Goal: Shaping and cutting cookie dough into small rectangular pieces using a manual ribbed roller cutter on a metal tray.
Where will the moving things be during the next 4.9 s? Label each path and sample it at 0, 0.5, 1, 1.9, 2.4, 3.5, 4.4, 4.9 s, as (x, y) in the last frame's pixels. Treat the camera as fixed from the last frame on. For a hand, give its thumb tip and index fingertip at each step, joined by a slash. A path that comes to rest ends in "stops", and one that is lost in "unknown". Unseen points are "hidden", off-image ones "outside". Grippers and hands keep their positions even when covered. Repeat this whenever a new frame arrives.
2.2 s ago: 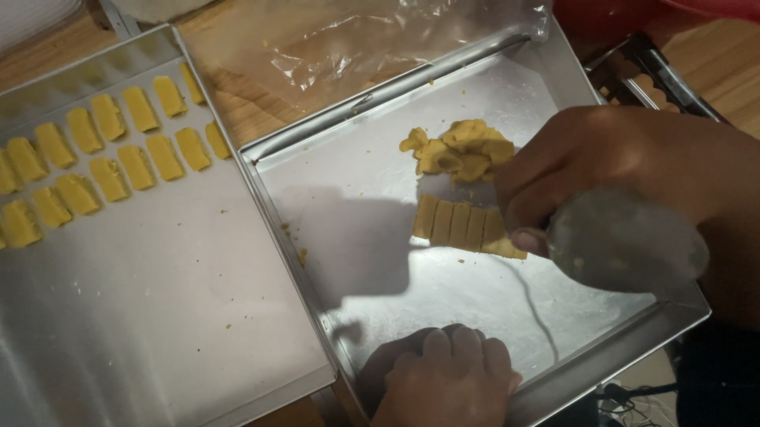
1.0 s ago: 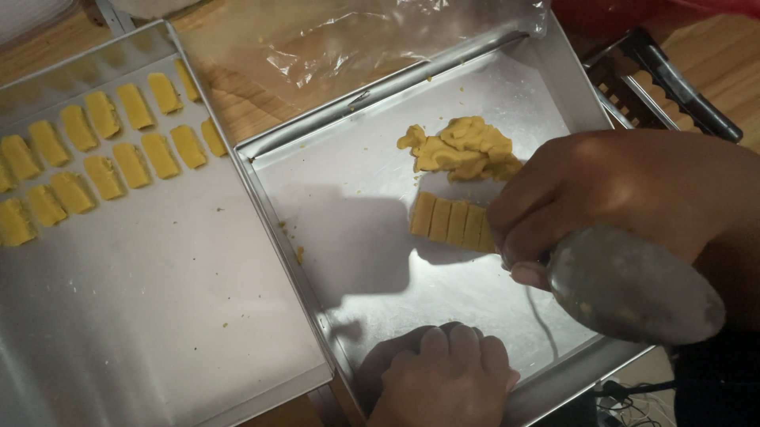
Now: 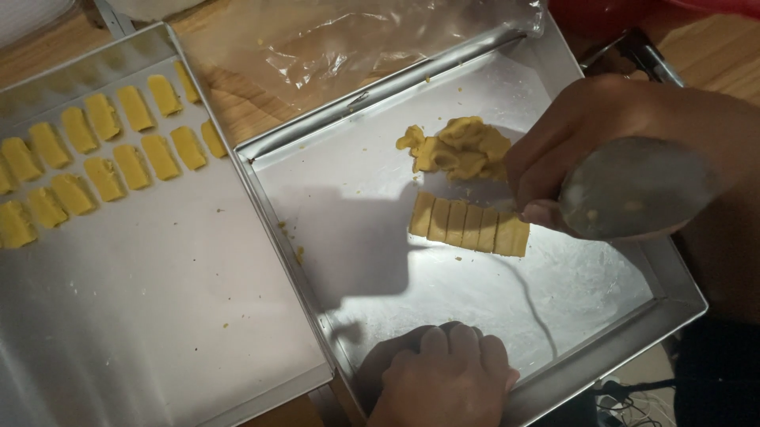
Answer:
metal spoon: (576, 199) (569, 207) (567, 217) (558, 259) (576, 264) outside (336, 219) (286, 206)
left hand: (507, 361)/(471, 363) (507, 362)/(472, 364) (504, 363)/(470, 365) (502, 363)/(471, 363) (502, 358)/(471, 362) (511, 344)/(525, 332) (391, 271)/(384, 256) (354, 242)/(351, 233)
right hand: (519, 219)/(551, 227) (516, 226)/(549, 232) (519, 236)/(544, 244) (541, 294)/(556, 279) (531, 286)/(563, 284) outside/(707, 285) (477, 278)/(459, 275) (501, 179)/(519, 150)

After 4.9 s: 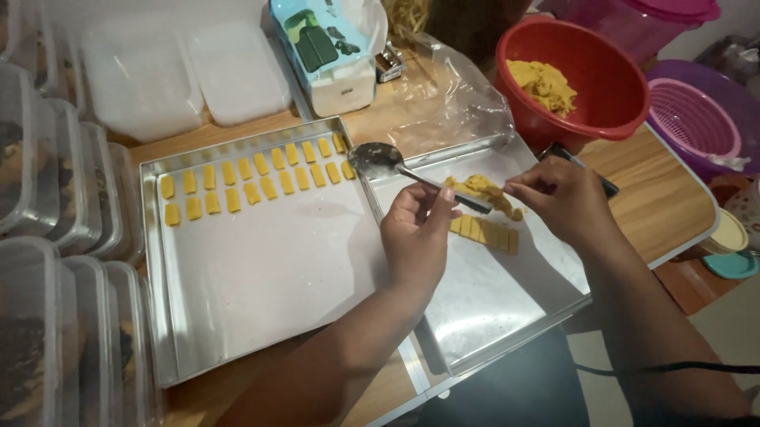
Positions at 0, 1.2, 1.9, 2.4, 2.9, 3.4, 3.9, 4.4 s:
metal spoon: (418, 178) (481, 184) (625, 186) (599, 166) (573, 166) (583, 165) (595, 169) (670, 189)
left hand: (448, 191)/(442, 194) (487, 214)/(497, 210) (534, 295)/(534, 272) (505, 316)/(504, 285) (528, 272)/(520, 217) (527, 258)/(516, 223) (529, 247)/(518, 234) (559, 225)/(555, 229)
right hand: (502, 191)/(510, 179) (543, 178)/(520, 148) (599, 199)/(597, 200) (578, 181)/(616, 140) (572, 153)/(587, 128) (584, 146)/(597, 120) (593, 154)/(597, 131) (644, 197)/(646, 185)

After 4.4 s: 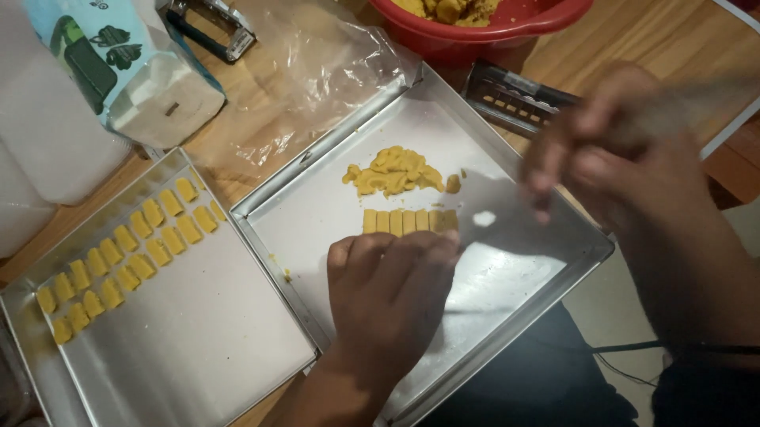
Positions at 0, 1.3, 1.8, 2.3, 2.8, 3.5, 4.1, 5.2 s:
metal spoon: (617, 142) (568, 102) (487, 104) (483, 109) (477, 113) (472, 124) (479, 128) (571, 139)
rectangular yellow dough piece: (451, 222) (451, 222) (451, 222) (451, 222) (451, 222) (451, 231) (453, 236) (78, 299)
left hand: (457, 241)/(452, 250) (466, 257)/(448, 219) (470, 281)/(451, 261) (472, 281)/(452, 257) (469, 279)/(453, 256) (468, 281)/(452, 257) (462, 266)/(430, 220) (93, 299)/(68, 302)
right hand: (576, 165)/(575, 144) (604, 46)/(561, 60) (492, 63)/(475, 65) (487, 68)/(466, 73) (481, 72)/(461, 79) (474, 86)/(455, 99) (481, 83)/(460, 98) (484, 24)/(450, 40)

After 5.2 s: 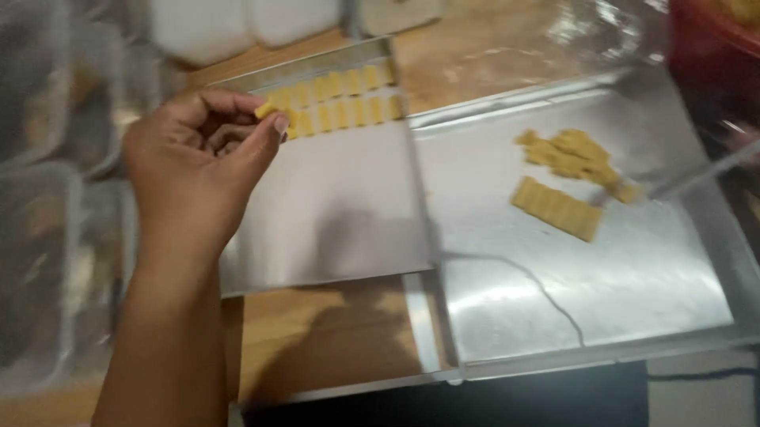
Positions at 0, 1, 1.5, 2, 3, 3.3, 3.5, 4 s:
metal spoon: (724, 166) hidden hidden hidden (664, 114) (652, 115) (643, 118) (641, 122)
rectangular yellow dough piece: (266, 111) (200, 174) (207, 182) stops
rectangular yellow dough piece: (589, 223) (589, 223) (589, 223) (589, 223) (589, 223) (589, 223) (589, 223) (560, 201)
left hand: (283, 114)/(267, 107) (186, 175)/(183, 166) (194, 176)/(190, 158) (404, 144)/(387, 133) (544, 209)/(533, 219) (541, 224)/(527, 215) stops

